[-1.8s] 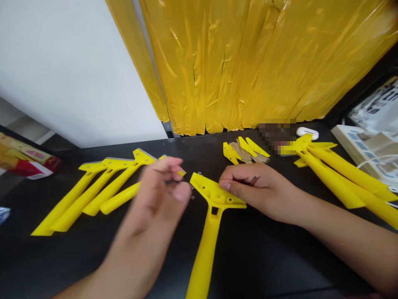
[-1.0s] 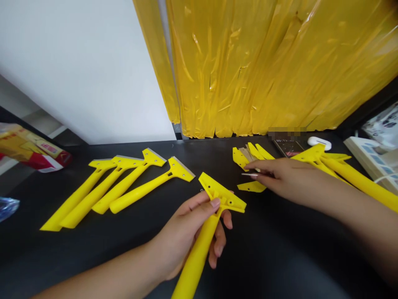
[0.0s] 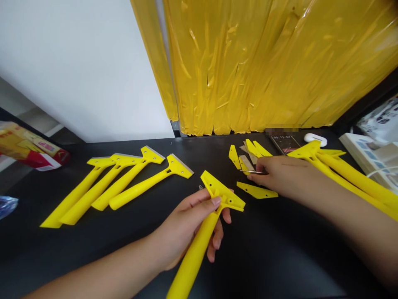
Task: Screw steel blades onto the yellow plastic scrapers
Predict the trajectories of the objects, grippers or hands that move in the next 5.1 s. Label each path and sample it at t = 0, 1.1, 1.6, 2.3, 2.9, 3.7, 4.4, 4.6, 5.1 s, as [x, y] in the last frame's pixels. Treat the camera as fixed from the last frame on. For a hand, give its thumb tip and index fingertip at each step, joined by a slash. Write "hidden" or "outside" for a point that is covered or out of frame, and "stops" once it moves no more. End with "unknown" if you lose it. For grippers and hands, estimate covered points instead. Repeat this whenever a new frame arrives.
yellow plastic scraper handle: [207, 227] [204, 233] [204, 236] [205, 244] [204, 242] stops
steel scraper blade: [248, 165] [235, 185] [235, 196] [231, 206] [229, 208] [227, 206] [219, 190] [223, 193] [224, 194]
yellow plastic clamp plate: [257, 192] [257, 192] [257, 192] [257, 192] [257, 192] [236, 199] [221, 209] [222, 205] [221, 206]
small dark-handled screwdriver: [259, 173] hidden hidden hidden hidden [235, 182] [229, 185] [230, 184] [229, 187]
left hand: [224, 195]/[227, 208] [222, 195]/[225, 210] [225, 198]/[225, 214] [229, 205]/[225, 218] [227, 198]/[221, 224] [223, 196]/[220, 221] [219, 193]/[221, 209] [229, 205]/[221, 213] [228, 208]/[221, 211]
right hand: [249, 175]/[262, 177] [234, 205]/[240, 208] [230, 201]/[239, 207] [223, 216]/[243, 209] unknown

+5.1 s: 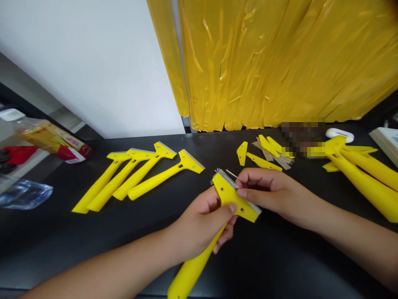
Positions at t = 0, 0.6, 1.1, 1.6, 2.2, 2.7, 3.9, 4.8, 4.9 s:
yellow plastic scraper handle: [215, 235] [216, 234] [213, 202] [211, 187] [208, 215] [199, 205] [200, 214] stops
steel scraper blade: [238, 189] [243, 190] [241, 190] [236, 169] [225, 172] [208, 161] [216, 168] [219, 170] [219, 170]
small dark-handled screwdriver: [243, 182] [246, 185] [253, 180] [253, 175] [255, 170] [245, 192] [261, 184] stops
left hand: [242, 202]/[234, 205] [244, 201]/[238, 202] [213, 204]/[228, 194] [223, 195]/[221, 171] [227, 180]/[232, 202] [215, 171]/[219, 188] [220, 180]/[219, 197] [223, 183]/[218, 202] [224, 183]/[218, 203]
right hand: [234, 194]/[240, 197] [236, 204]/[248, 204] [239, 190]/[255, 204] [243, 194]/[253, 197] [244, 178]/[252, 191] [238, 190]/[227, 187] [243, 180]/[240, 192] [242, 185]/[241, 188] [242, 185]/[241, 187]

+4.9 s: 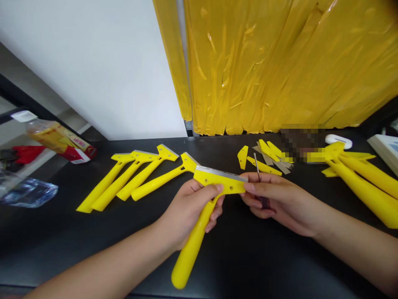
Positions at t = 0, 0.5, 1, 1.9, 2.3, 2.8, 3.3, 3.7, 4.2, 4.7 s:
yellow plastic scraper handle: [203, 216] [203, 218] [204, 218] [196, 205] stops
steel scraper blade: [221, 173] [221, 174] [220, 174] [202, 161] [201, 160] [203, 162] stops
small dark-handled screwdriver: [261, 184] [259, 186] [261, 184] [256, 166] [261, 171] [258, 177] [255, 179] stops
left hand: [225, 185]/[220, 204] [225, 186]/[222, 209] [226, 185]/[223, 202] [212, 172]/[210, 186] stops
right hand: [243, 188]/[241, 190] [243, 190]/[243, 196] [240, 187]/[244, 196] [249, 166]/[251, 164] [250, 182]/[240, 160] [247, 174]/[253, 179] [244, 177]/[250, 182] [243, 178]/[248, 182] [243, 177]/[247, 182] [242, 177]/[245, 182]

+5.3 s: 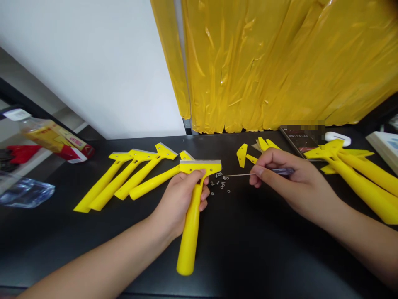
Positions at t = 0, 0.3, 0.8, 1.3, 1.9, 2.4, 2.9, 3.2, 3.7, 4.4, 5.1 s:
yellow plastic scraper handle: [194, 206] [197, 212] [199, 216] stops
steel scraper blade: [201, 162] [208, 166] [211, 169] [212, 169] [211, 169] [212, 169] [212, 169] [216, 172] [218, 173] [216, 173] [214, 170]
small dark-handled screwdriver: [262, 173] [269, 175] [265, 177] [265, 178] [264, 178] [264, 178] [267, 184] [271, 190] [270, 196] [259, 179] [256, 180]
small silver screw: [226, 177] [219, 176] [221, 179] [221, 179] [221, 179] [222, 179] [222, 180] [226, 185] [228, 186] [227, 185] [223, 183]
left hand: [210, 171]/[207, 182] [216, 176]/[212, 189] [219, 179]/[214, 190] [219, 179]/[215, 190] [219, 179]/[215, 189] [218, 179]/[215, 189] [218, 179]/[215, 191] [224, 181]/[219, 197] [224, 185]/[219, 200] [223, 184]/[218, 200] [221, 183]/[216, 199]
right hand: [251, 167]/[257, 178] [257, 169]/[262, 178] [254, 173]/[258, 181] [254, 173]/[257, 181] [254, 175]/[257, 182] [254, 174]/[255, 182] [256, 184]/[258, 189] [257, 189]/[262, 196] [255, 197]/[261, 195] [268, 183]/[262, 180] [267, 190]/[265, 180]

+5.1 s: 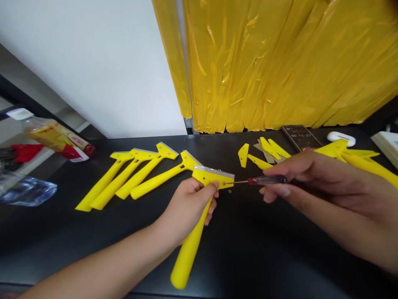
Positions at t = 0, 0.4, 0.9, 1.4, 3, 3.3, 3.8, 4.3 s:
yellow plastic scraper handle: [201, 216] [201, 216] [201, 217] [202, 218] [199, 211] [203, 201] [202, 203] [224, 229]
steel scraper blade: [215, 170] [215, 170] [216, 172] [217, 173] [210, 163] [210, 158] [213, 157] [263, 189]
small dark-handled screwdriver: [258, 181] [260, 176] [260, 182] [263, 187] hidden [306, 156] [249, 204] [272, 184]
small silver screw: [224, 184] [224, 184] [225, 186] [225, 186] hidden [221, 168] [224, 168] [270, 213]
left hand: [222, 183]/[217, 199] [222, 182]/[217, 198] [222, 182]/[217, 199] [221, 183]/[217, 199] [219, 176]/[216, 192] [210, 168]/[218, 176] [208, 168]/[213, 172] [240, 195]/[245, 208]
right hand: [269, 191]/[267, 181] [270, 184]/[266, 177] [269, 184]/[271, 178] [266, 189]/[273, 187] unknown

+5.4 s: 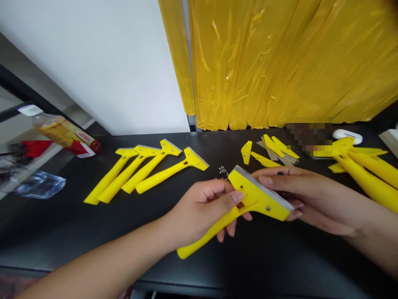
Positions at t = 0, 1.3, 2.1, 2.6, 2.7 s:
yellow plastic scraper handle: [227, 218] [230, 228] [227, 221] [222, 209] [214, 197]
steel scraper blade: [264, 187] [275, 206] [265, 192] [253, 178] [240, 162]
small dark-handled screwdriver: [280, 174] hidden [274, 181] hidden hidden
small silver screw: [268, 208] [274, 229] [268, 215] [259, 195] [247, 177]
left hand: [246, 191]/[244, 207] [253, 202]/[245, 206] [249, 196]/[243, 193] [234, 177]/[234, 190] [224, 166]/[224, 178]

